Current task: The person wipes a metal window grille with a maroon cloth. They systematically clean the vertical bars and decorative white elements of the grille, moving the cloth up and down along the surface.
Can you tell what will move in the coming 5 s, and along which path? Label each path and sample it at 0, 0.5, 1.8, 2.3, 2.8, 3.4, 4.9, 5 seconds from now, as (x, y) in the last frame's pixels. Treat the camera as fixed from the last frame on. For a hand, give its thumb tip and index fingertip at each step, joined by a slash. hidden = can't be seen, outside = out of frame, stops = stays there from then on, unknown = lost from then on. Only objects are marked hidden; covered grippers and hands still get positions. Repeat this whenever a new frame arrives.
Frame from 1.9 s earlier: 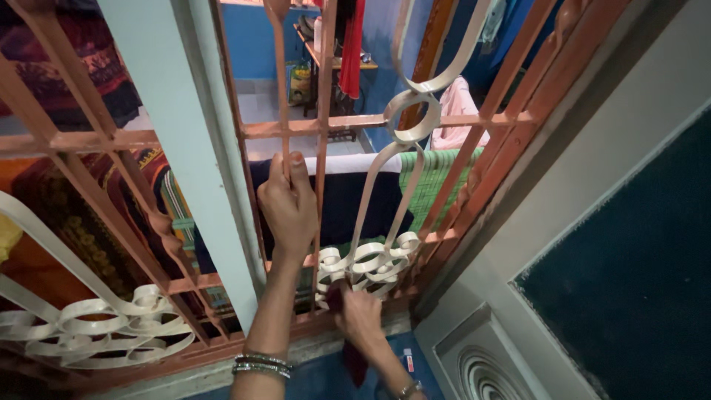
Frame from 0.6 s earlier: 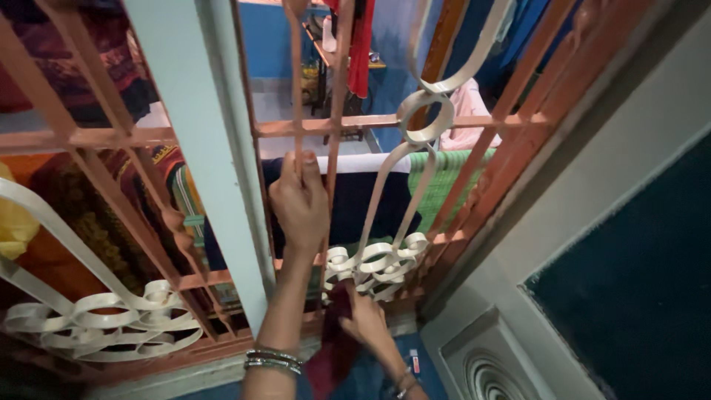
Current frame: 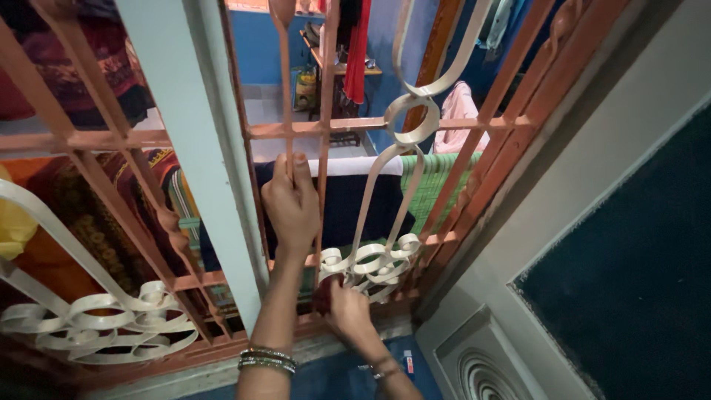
maroon cloth: (325, 296) (332, 300) hidden (305, 331) (298, 313) (299, 310) (306, 310) (306, 312)
left hand: (300, 155)/(303, 176) (299, 157)/(303, 172) (303, 257)/(293, 239) (298, 329)/(287, 320) (303, 282)/(282, 277) (307, 292)/(291, 287) (314, 303)/(285, 293) (313, 305)/(284, 295)
right hand: (328, 311)/(338, 275) (338, 315)/(346, 272) (296, 320)/(300, 303) (310, 345)/(309, 303) (321, 232)/(306, 227) (317, 230)/(307, 236) stops

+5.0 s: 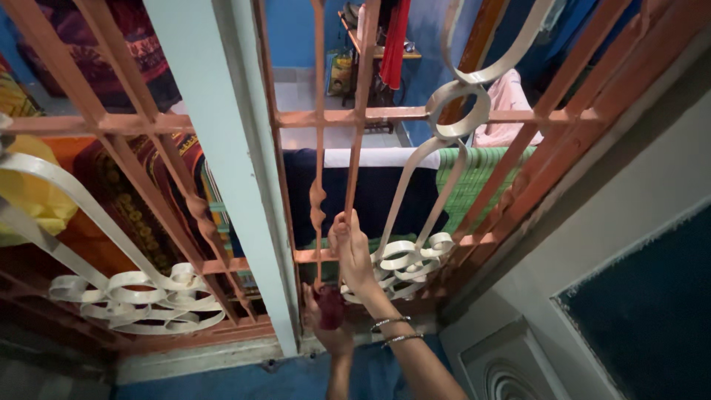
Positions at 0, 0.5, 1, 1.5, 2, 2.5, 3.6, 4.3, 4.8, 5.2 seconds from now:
maroon cloth: (328, 308) (322, 328) (349, 291) (335, 313) (330, 297) (335, 280) (334, 309) (329, 312) (334, 340) (401, 333)
left hand: (336, 301)/(307, 288) (329, 337)/(310, 322) (357, 300)/(328, 283) (336, 323)/(325, 314) (350, 298)/(341, 300) (349, 285)/(338, 275) (347, 316)/(340, 299) (339, 316)/(331, 296) (334, 343)/(325, 333) (373, 320)/(368, 299)
right hand: (342, 224)/(333, 227) (346, 224)/(332, 227) (354, 226)/(324, 223) (338, 228)/(324, 222) (329, 234)/(325, 223) (342, 232)/(326, 222) (336, 268)/(339, 232) (336, 269)/(337, 233) (363, 343)/(380, 305) (423, 328)/(425, 316)

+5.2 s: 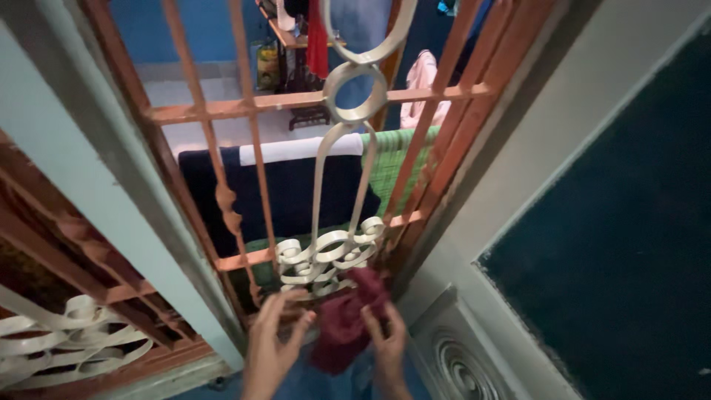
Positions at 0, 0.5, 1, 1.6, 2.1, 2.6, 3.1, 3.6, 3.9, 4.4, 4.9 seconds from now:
maroon cloth: (347, 320) (413, 168) (414, 161) (394, 225) (381, 257) (375, 261) (379, 252) (375, 254) (367, 274) (387, 276) (388, 242)
left hand: (311, 313)/(304, 293) (376, 187)/(350, 151) (373, 167)/(373, 184) (371, 170)/(371, 190) stops
right hand: (367, 311)/(369, 299) (399, 179)/(434, 163) (409, 173)/(436, 147) (398, 239)/(415, 211) (390, 267)/(394, 243) (373, 278)/(380, 251) (381, 262)/(397, 236) (378, 269)/(384, 247) (366, 285)/(373, 263) (394, 285)/(402, 258) (391, 245)/(406, 230)

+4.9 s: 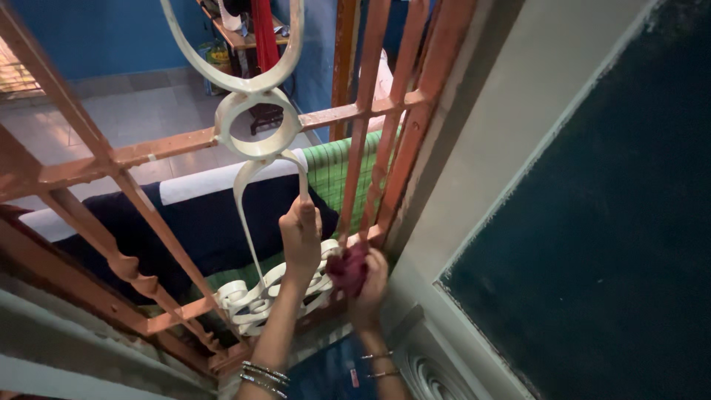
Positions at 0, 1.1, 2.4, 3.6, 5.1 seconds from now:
maroon cloth: (348, 269) (344, 303) (352, 277) (347, 288) (344, 304)
right hand: (352, 272)/(366, 254) (355, 320)/(355, 288) (349, 272)/(359, 257) (355, 305)/(363, 268) (347, 320)/(344, 305)

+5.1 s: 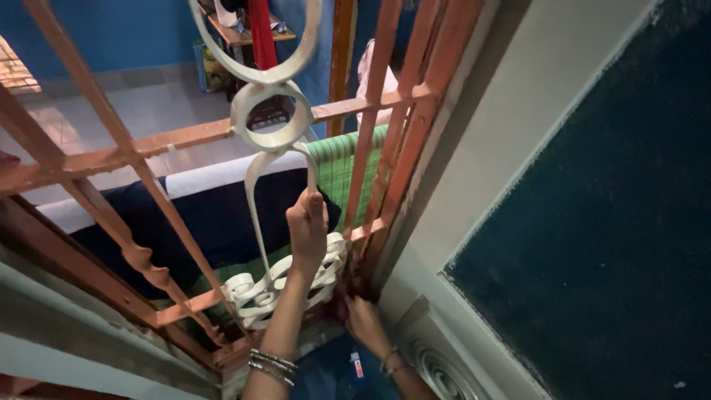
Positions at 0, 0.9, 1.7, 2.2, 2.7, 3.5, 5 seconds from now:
maroon cloth: (347, 298) (353, 315) (330, 318) (328, 314) (325, 315) (328, 312) (318, 336)
blue spray bottle with red and white top: (357, 367) (357, 367) (268, 385) stops
left hand: (317, 195)/(320, 216) (357, 379)/(334, 340) (288, 381)/(258, 365) (276, 382)/(228, 355) (278, 244)/(234, 210) (275, 230)/(270, 253) (269, 231)/(266, 248)
right hand: (350, 314)/(347, 299) (354, 318)/(356, 290) (334, 333)/(335, 304) (333, 314)/(333, 308) (330, 307)/(335, 311) (338, 314)/(333, 310) (333, 347)/(320, 324)

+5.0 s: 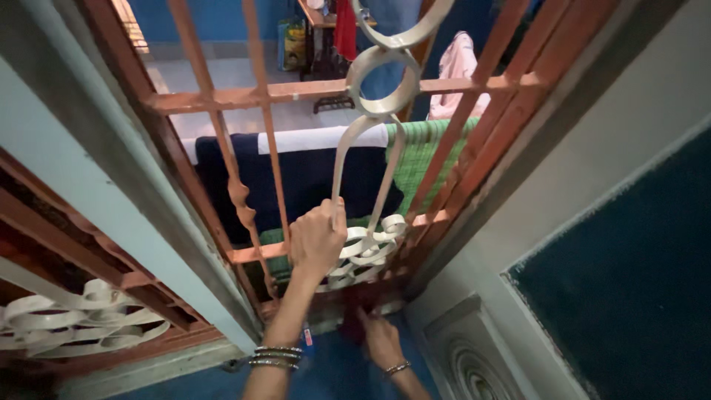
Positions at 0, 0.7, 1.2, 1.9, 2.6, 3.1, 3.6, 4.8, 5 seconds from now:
maroon cloth: (355, 314) (339, 298) (331, 301) (321, 308) (321, 312) (325, 307) (322, 308) (329, 291) (331, 288)
right hand: (368, 328)/(360, 303) (346, 304)/(341, 290) (334, 307)/(337, 280) (319, 316)/(324, 276) (319, 325)/(311, 290) (335, 317)/(328, 289) (322, 314)/(325, 283) (335, 307)/(338, 269) (341, 300)/(339, 270)

